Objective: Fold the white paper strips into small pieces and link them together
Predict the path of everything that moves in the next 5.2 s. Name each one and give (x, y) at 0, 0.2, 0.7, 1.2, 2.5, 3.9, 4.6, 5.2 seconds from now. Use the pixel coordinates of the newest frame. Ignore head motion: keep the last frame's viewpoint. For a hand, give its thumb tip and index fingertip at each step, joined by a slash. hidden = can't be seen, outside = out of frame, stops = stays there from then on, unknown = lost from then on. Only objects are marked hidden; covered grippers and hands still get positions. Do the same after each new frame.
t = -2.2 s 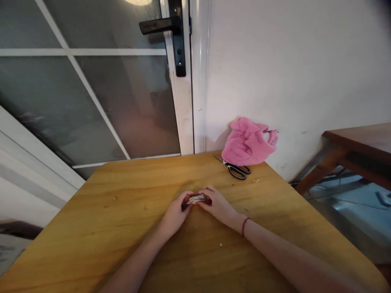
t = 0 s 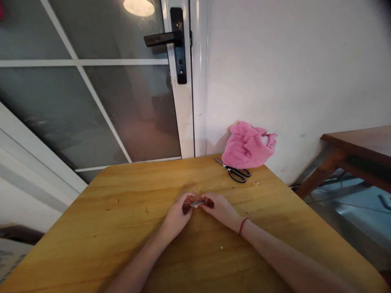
stack of small paper labels: (197, 203) (197, 203) (195, 197) (189, 201) (186, 199) (192, 202) (185, 198) (188, 199)
small white paper piece: hidden hidden hidden hidden (206, 195) (228, 185) stops
left hand: (193, 207)/(196, 198) (193, 207)/(196, 199) (194, 197)/(199, 190) (193, 198)/(197, 195) (192, 199)/(190, 193) (197, 201)/(197, 197) (193, 199)/(186, 195) (192, 199)/(191, 194)
right hand: (202, 206)/(200, 203) (203, 208)/(203, 205) (198, 197)/(199, 203) (198, 203)/(199, 211) (210, 193)/(215, 197) (202, 195)/(203, 198) (204, 193)/(202, 190) (208, 186)/(209, 188)

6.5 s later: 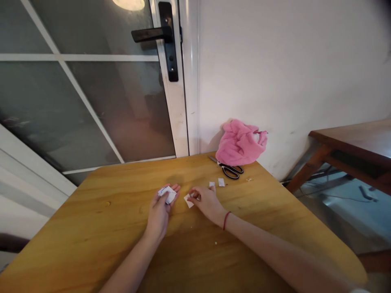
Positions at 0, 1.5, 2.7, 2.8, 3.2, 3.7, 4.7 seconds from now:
stack of small paper labels: (167, 195) (176, 196) (164, 194) (164, 193) (160, 194) (160, 193) (166, 195)
small blue-printed label piece: hidden hidden (168, 190) (170, 189) (179, 177) (230, 196) (211, 197)
left hand: (170, 191)/(170, 185) (183, 195)/(182, 186) (172, 189)/(169, 188) (173, 189)/(171, 187) (171, 189)/(168, 185) (164, 188)/(162, 182) (168, 191)/(169, 187)
right hand: (188, 198)/(190, 194) (183, 191)/(184, 189) (181, 179)/(183, 181) (182, 178)/(183, 174) (180, 173)/(180, 175) (236, 196)/(234, 197) (219, 202)/(206, 197)

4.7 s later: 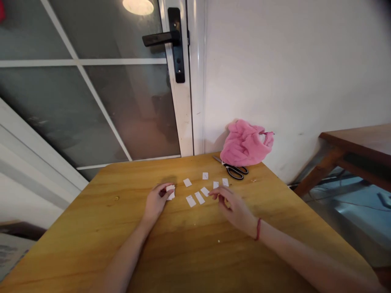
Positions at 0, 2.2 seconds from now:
small blue-printed label piece: (214, 195) (226, 209)
left hand: (172, 189)/(173, 185) (178, 227)/(178, 219)
right hand: (222, 201)/(209, 196) (227, 206)/(227, 208)

